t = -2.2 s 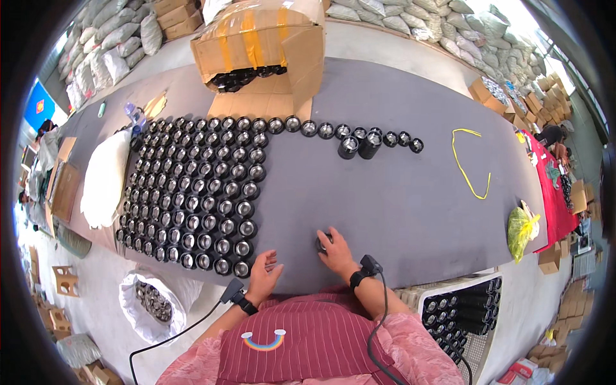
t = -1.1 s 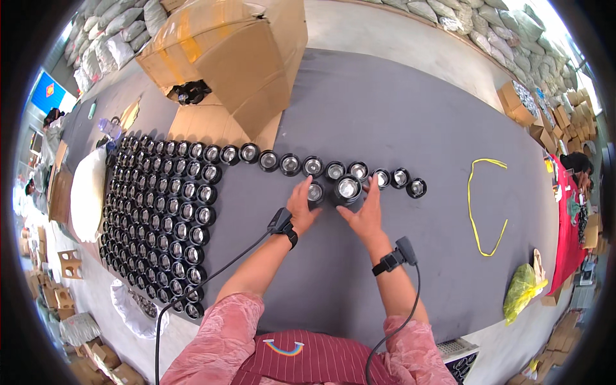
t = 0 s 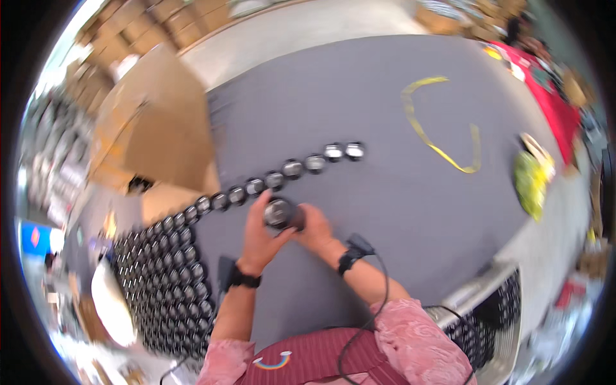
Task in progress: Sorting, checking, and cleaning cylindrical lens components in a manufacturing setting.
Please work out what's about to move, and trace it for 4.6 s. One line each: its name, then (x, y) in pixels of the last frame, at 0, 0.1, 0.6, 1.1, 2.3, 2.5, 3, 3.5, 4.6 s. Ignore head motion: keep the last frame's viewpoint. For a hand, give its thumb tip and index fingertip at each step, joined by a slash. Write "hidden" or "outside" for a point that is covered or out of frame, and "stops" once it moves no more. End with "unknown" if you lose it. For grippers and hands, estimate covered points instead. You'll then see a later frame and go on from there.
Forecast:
stack of black lens cups: (283, 214) (286, 231) (414, 350) (481, 346) (492, 310) (502, 323) hidden hidden hidden
stack of black lens cups: (355, 151) (355, 151) (355, 151) (355, 151) (355, 151) (355, 151) (355, 151) (355, 151) (330, 153)
left hand: (289, 230)/(268, 192) (293, 250)/(268, 209) (402, 358)/(423, 332) (424, 347)/(439, 324) (392, 349)/(404, 332) (397, 349)/(404, 331) (307, 316)/(301, 295) (214, 250)/(196, 233) (193, 225)/(184, 202)
right hand: (290, 231)/(299, 205) (293, 243)/(302, 217) (380, 339)/(409, 317) (460, 345)/(475, 342) (473, 313)/(484, 312) (462, 338)/(468, 338) (438, 283)/(445, 278) (355, 169)/(357, 142) (342, 162)/(326, 140)

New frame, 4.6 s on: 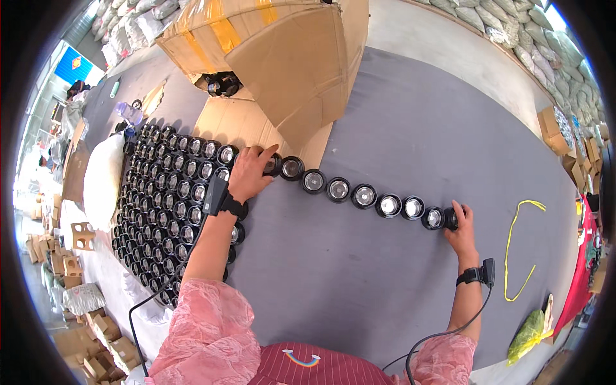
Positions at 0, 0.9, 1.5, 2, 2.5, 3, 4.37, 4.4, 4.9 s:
stack of black lens cups: (450, 218) (435, 219) (436, 218) (437, 219) (417, 208) (425, 209) (380, 187) (380, 187) (376, 267)
black lens cup with silver center: (270, 165) (291, 169) (290, 173) (318, 181) (314, 179) (340, 188) hidden hidden hidden
left hand: (268, 179)/(275, 147) (296, 184)/(286, 144) (292, 187)/(289, 155) (319, 196)/(320, 163) (315, 196)/(317, 160) (339, 207)/(345, 171) (369, 209)/(362, 175) (369, 208)/(363, 176) (368, 274)/(364, 245)
right hand: (449, 230)/(454, 202) (431, 233)/(446, 203) (427, 229)/(448, 204) (427, 229)/(450, 208) (409, 220)/(429, 195) (409, 219)/(446, 204) (369, 207)/(401, 173) (369, 206)/(400, 174) (360, 287)/(416, 259)

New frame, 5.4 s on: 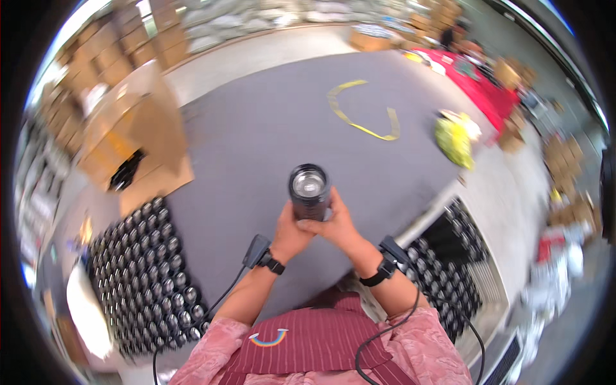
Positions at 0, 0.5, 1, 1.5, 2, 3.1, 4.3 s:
stack of black lens cups: (309, 191) (428, 266) (468, 279) (458, 266) hidden hidden hidden
left hand: (320, 223)/(307, 201) (409, 293)/(417, 264) (389, 292)/(391, 262) (326, 310)/(322, 285) (333, 318)/(326, 298) (231, 382)/(224, 375) (177, 379)/(177, 376)
right hand: (301, 223)/(318, 186) (409, 285)/(432, 264) (456, 282)/(468, 281) (446, 266)/(458, 266) (449, 268)/(459, 271) (247, 325)/(237, 308) (227, 326)/(219, 309)

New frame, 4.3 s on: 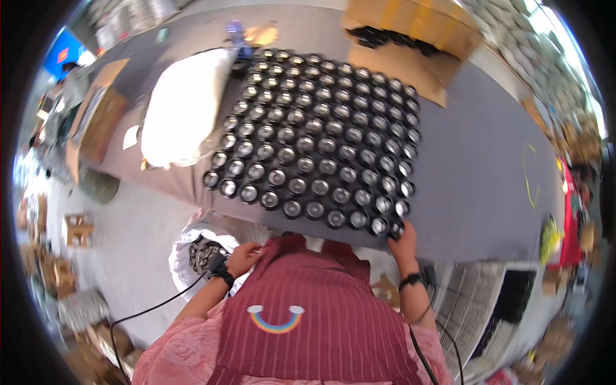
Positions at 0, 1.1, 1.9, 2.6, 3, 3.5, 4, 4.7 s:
stack of black lens cups: (396, 229) (372, 222) (339, 218) (321, 207) (345, 217) (342, 217) stops
left hand: (262, 254)/(261, 249) (250, 264)/(247, 263) (235, 260)/(232, 258) (231, 259)/(230, 256) (235, 251)/(235, 248) unknown
right hand: (391, 238)/(401, 220) (363, 230)/(382, 206) (333, 231)/(345, 201) (324, 215)/(324, 209) (352, 227)/(354, 221) (347, 228)/(350, 216) (332, 232)/(332, 213) (282, 223)/(282, 210)

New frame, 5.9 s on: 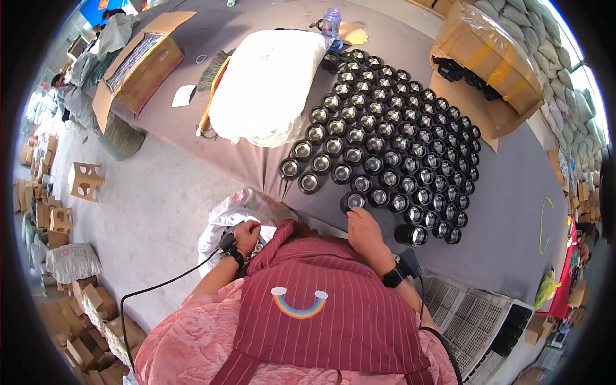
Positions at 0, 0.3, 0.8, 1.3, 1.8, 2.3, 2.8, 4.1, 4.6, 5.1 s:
stack of black lens cups: (411, 235) (411, 235) (411, 235) (411, 235) (411, 235) (412, 235) (418, 237) (455, 278) (485, 315) (490, 323)
stack of black lens cups: (354, 202) (354, 203) (354, 203) (354, 203) (352, 199) (345, 201) (369, 223) hidden hidden hidden
black lens cup with silver center: (290, 168) (290, 168) (296, 175) (311, 184) hidden hidden hidden hidden hidden hidden
left hand: (259, 230)/(259, 225) (279, 189)/(272, 172) (300, 187)/(292, 162) (314, 197)/(306, 167) (352, 213)/(355, 178) (351, 220)/(344, 186) (369, 236)/(369, 210) (427, 276)/(438, 262) (454, 307)/(463, 300) (462, 318)/(471, 313)
right hand: (350, 222)/(349, 214) (354, 227)/(355, 220) (372, 254)/(372, 250) (374, 260)/(374, 257) (382, 271)/(382, 268) (392, 244)/(416, 231) (395, 246)/(417, 233) (429, 280)/(457, 266) (470, 316)/(486, 310) (471, 315)/(482, 316)

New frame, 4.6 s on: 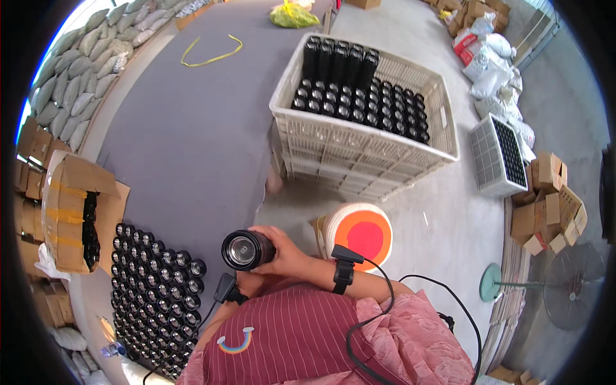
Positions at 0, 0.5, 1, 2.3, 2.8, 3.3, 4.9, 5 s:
stack of black lens cups: (247, 249) (262, 226) (281, 168) (387, 72) (380, 73) hidden hidden hidden
left hand: (267, 257)/(258, 242) (278, 245)/(272, 227) (294, 202)/(286, 178) (333, 135)/(324, 125) (334, 132)/(324, 123) (344, 116)/(330, 104) outside outside
right hand: (255, 270)/(251, 230) (263, 250)/(270, 214) (277, 195)/(286, 162) (375, 85)/(385, 82) (371, 88)/(382, 80) (387, 87)/(391, 89) (210, 276)/(196, 257) (210, 282)/(194, 265)

